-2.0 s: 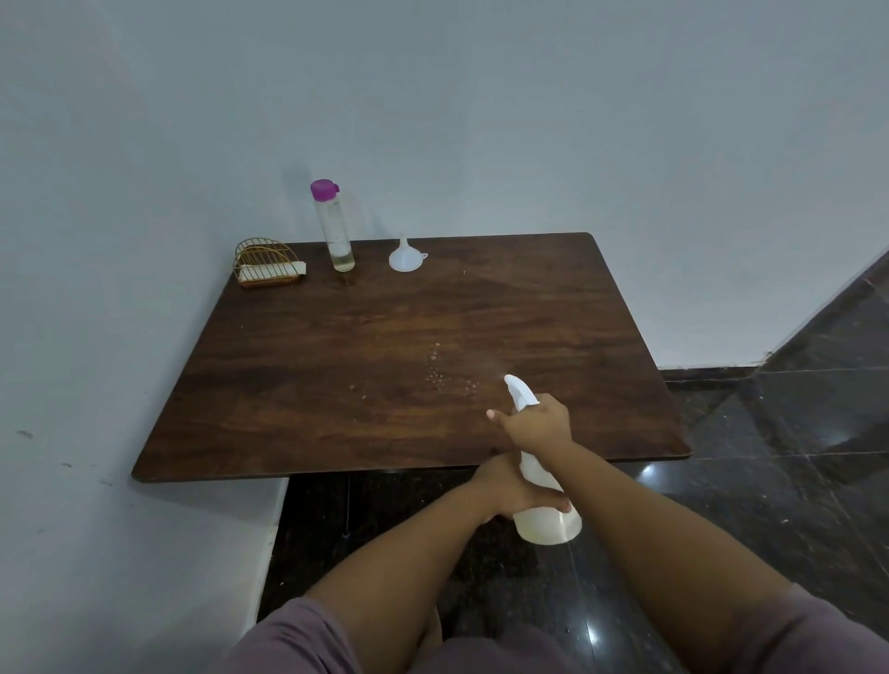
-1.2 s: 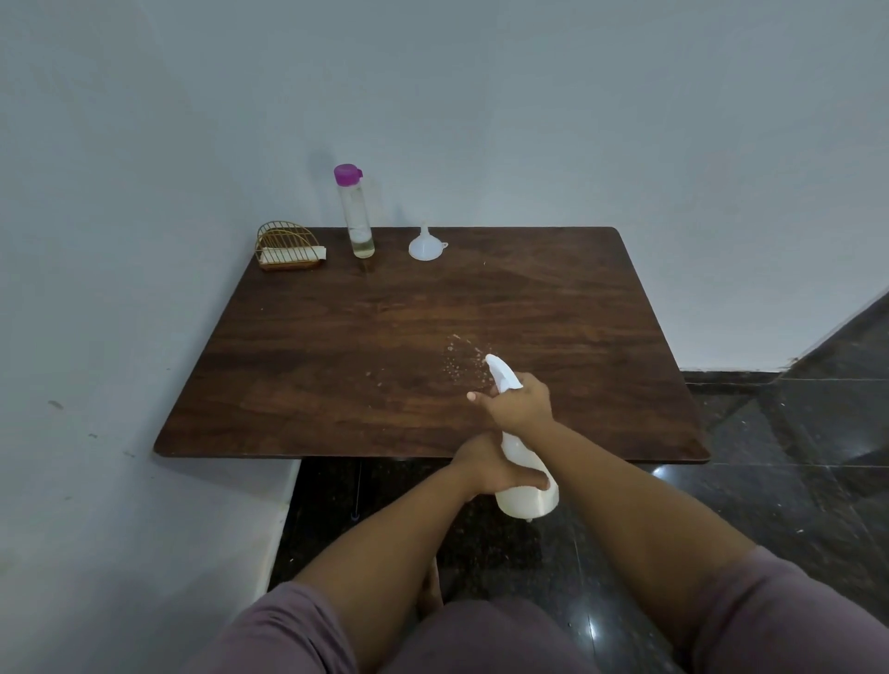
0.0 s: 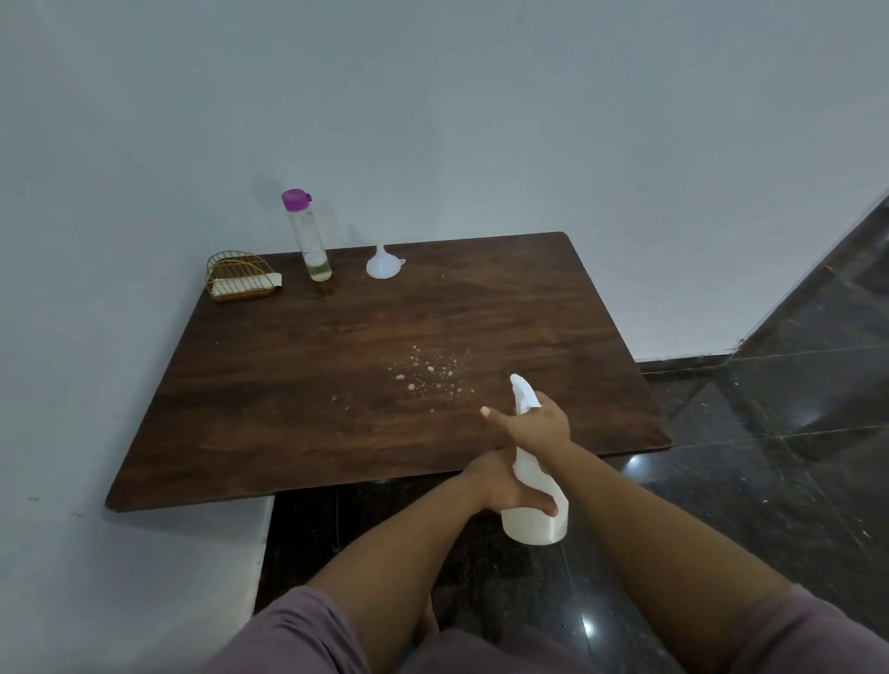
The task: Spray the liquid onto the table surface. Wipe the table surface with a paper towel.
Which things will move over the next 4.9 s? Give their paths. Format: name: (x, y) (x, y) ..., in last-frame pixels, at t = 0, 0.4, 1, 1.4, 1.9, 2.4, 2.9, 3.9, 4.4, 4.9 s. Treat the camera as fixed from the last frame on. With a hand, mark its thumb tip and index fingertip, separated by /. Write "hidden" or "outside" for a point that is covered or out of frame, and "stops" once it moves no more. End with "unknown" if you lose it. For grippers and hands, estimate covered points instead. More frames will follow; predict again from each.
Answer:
white translucent spray bottle: (532, 475) (546, 490) (466, 308) (458, 241) (454, 233) stops
white paper towel: hidden hidden hidden hidden hidden hidden hidden (251, 282) (250, 266) (251, 232)
left hand: (560, 507)/(545, 462) (578, 524)/(560, 477) (483, 339)/(454, 303) (461, 262)/(437, 234) (452, 240)/(443, 225) (424, 246)/(416, 232) (290, 287)/(268, 278) (294, 341)/(273, 327) (294, 341)/(273, 326) (291, 319)/(263, 306)
right hand: (487, 404)/(515, 402) (498, 424)/(528, 425) (449, 315)/(463, 300) (443, 235)/(461, 234) (443, 229)/(459, 222) (440, 249)/(463, 250) (312, 268)/(308, 262) (274, 276)/(274, 273) (264, 251)/(262, 251) (264, 207)/(265, 216)

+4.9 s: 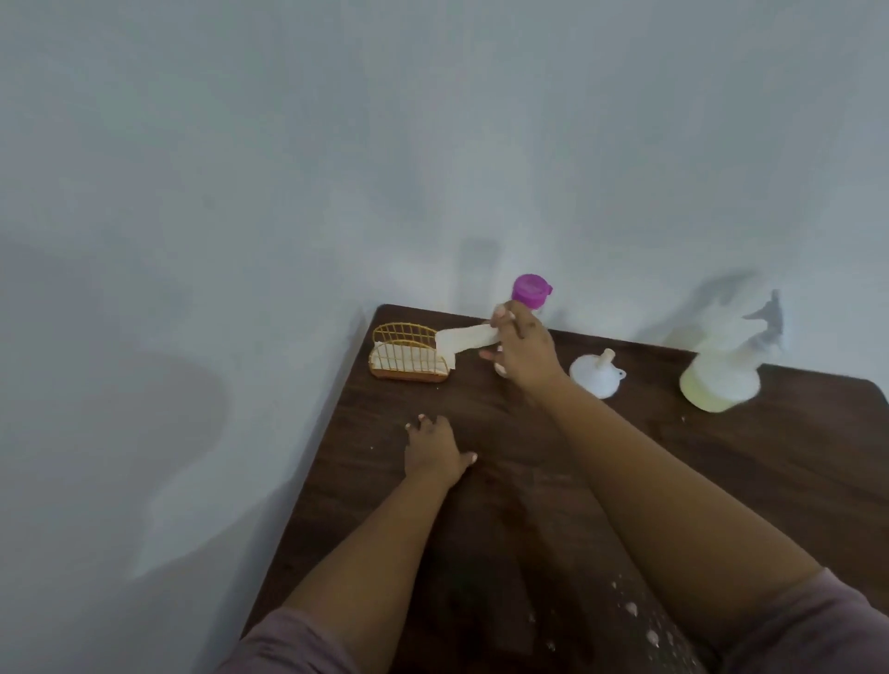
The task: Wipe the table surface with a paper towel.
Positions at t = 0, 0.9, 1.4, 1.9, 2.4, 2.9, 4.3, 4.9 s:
white paper towel: (467, 339) (873, 652) outside (780, 654) (829, 644) (613, 663) outside outside
left hand: (476, 453)/(436, 412) (602, 613)/(585, 583) (580, 651)/(546, 611) (614, 654)/(577, 607) (593, 664)/(558, 618) (564, 622)/(535, 582) outside outside
right hand: (497, 311)/(491, 318) outside (708, 667)/(679, 638) outside/(792, 640) (845, 663)/(825, 634) (627, 667)/(602, 626) outside outside

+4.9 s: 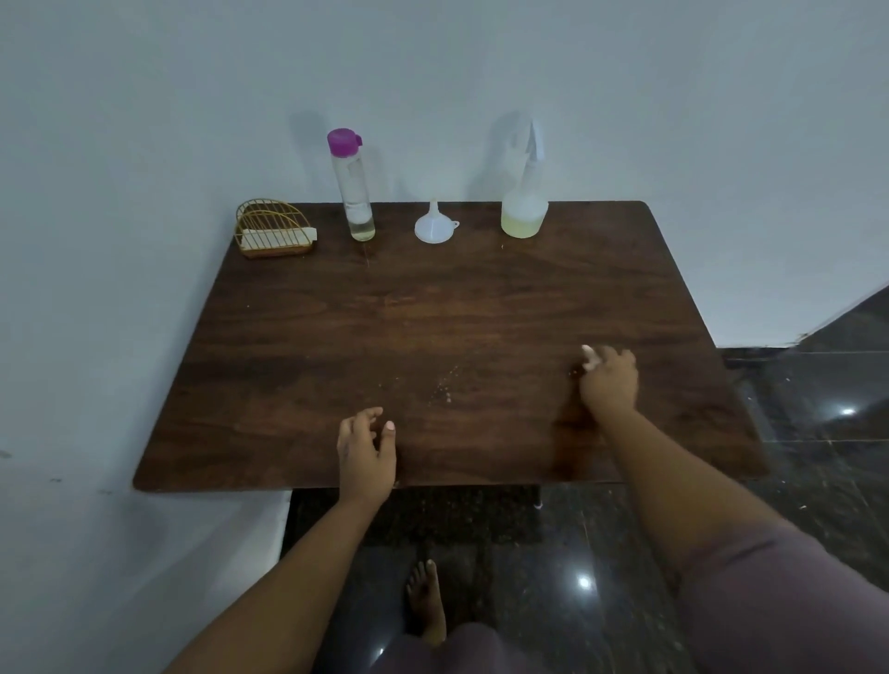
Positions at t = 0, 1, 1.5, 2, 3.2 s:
white paper towel: (590, 359) (405, 372) (408, 512) (543, 336) (757, 323)
left hand: (386, 424)/(380, 412) (332, 375)/(332, 369) (330, 401)/(332, 397) (412, 381)/(415, 378) (730, 302)/(731, 297)
right hand: (592, 367)/(597, 357) (425, 382)/(405, 371) (416, 498)/(404, 512) (541, 323)/(543, 325) (752, 322)/(768, 313)

